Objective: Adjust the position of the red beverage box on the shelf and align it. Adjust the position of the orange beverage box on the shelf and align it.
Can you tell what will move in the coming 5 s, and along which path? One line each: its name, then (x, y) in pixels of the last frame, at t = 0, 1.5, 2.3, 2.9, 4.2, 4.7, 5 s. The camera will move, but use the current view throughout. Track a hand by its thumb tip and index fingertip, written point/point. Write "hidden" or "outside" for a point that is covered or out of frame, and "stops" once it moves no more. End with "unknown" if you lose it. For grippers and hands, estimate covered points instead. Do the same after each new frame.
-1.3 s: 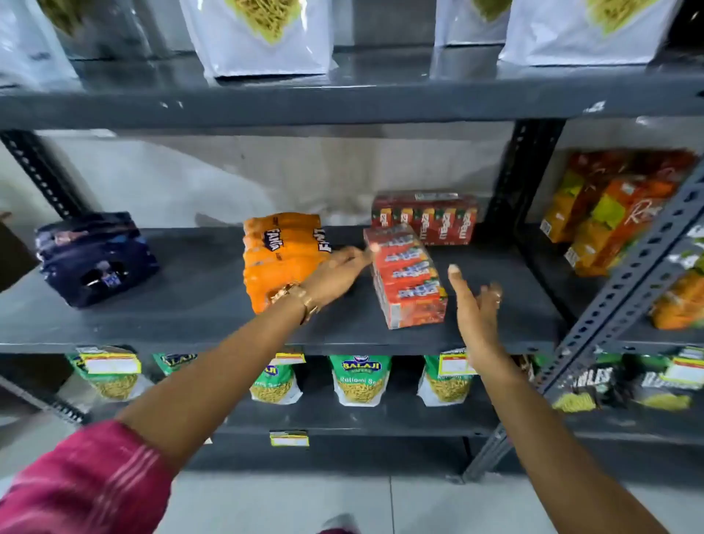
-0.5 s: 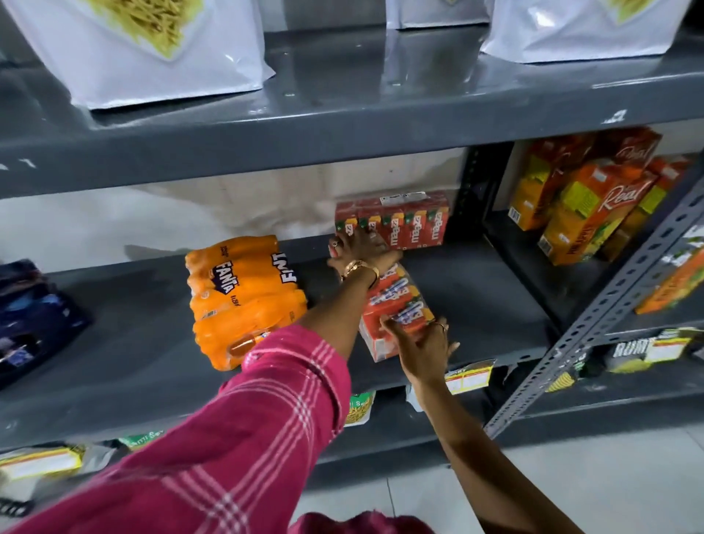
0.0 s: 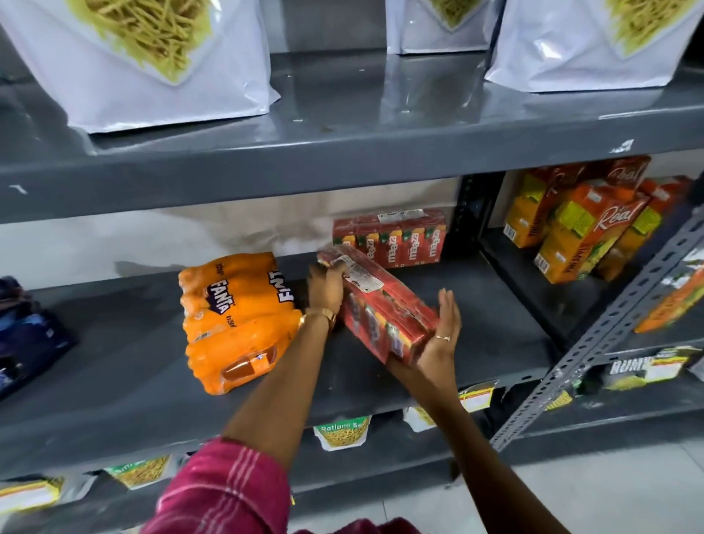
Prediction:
red Maaza juice carton pack: (377, 305) (409, 324) (434, 338) (442, 338) (472, 338) stops
orange Fanta bottle pack: (239, 319) (239, 319) (239, 319) (239, 319) (236, 325) (230, 318) (184, 318)
left hand: (349, 264)/(343, 270) (391, 392)/(348, 360) (390, 400)/(358, 379) (383, 409)/(357, 388) (220, 257)/(203, 252) (221, 252)/(213, 268) (136, 274)/(164, 294)
right hand: (376, 351)/(438, 289) (493, 366)/(486, 333) (491, 389)/(500, 366) (450, 401)/(507, 358) (199, 385)/(273, 351) (154, 348)/(256, 332) (139, 393)/(236, 316)

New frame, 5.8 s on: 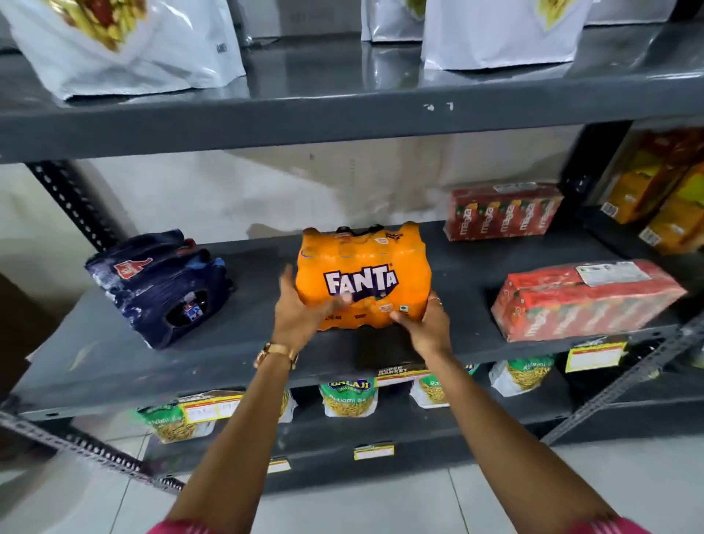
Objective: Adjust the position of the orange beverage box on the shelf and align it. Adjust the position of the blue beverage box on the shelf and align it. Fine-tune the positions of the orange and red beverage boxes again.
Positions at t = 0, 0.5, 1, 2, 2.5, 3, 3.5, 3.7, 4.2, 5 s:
orange Fanta bottle pack: (363, 277) (377, 307) (377, 307) (384, 307) stops
blue Thums Up bottle pack: (158, 286) (158, 286) (158, 286) (196, 294) (181, 298) (201, 312) (210, 305) (212, 325) (208, 327) (118, 341)
left hand: (352, 297)/(296, 266) (356, 376)/(315, 345) (348, 371)/(321, 344) (166, 232)/(143, 248) (89, 228)/(109, 260) (136, 289)/(165, 249) (120, 394)/(81, 341) (100, 405)/(68, 372) (92, 400)/(60, 374) (360, 377)/(311, 329)
right hand: (388, 315)/(414, 295) (421, 373)/(432, 330) (422, 361)/(434, 333) (115, 319)/(150, 309) (118, 351)/(130, 303) (167, 359)/(224, 329) (163, 404)/(214, 332) (181, 404)/(212, 351) (186, 393)/(217, 348) (403, 362)/(438, 316)

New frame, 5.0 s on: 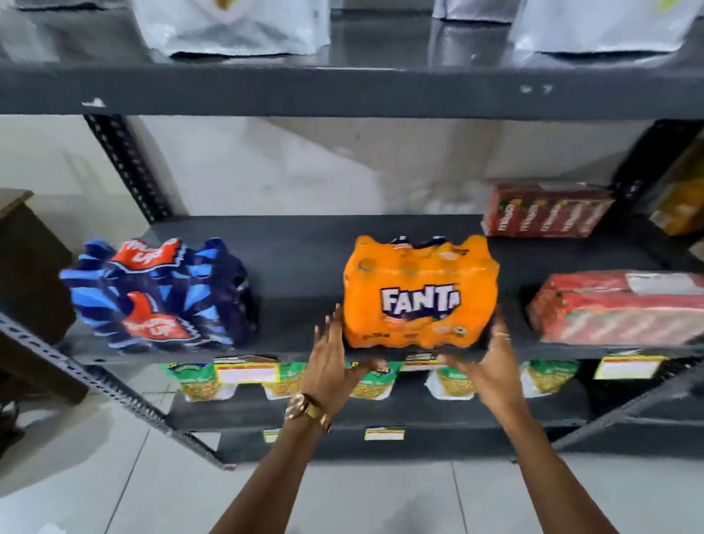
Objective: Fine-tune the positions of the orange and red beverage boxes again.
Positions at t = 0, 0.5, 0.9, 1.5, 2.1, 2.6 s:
red Maaza juice carton pack: (621, 309) (621, 309) (621, 309) (565, 309) (569, 311) (607, 311)
orange Fanta bottle pack: (419, 293) (401, 294) stops
left hand: (389, 359)/(343, 308) (364, 345)/(339, 320) (378, 343)/(319, 311) (588, 348)/(525, 322) (566, 348)/(530, 333) (561, 353)/(523, 324)
right hand: (434, 349)/(471, 308) (442, 349)/(458, 328) (461, 354)/(483, 309) (656, 341)/(658, 331) (651, 347)/(651, 330) (671, 360)/(690, 322)

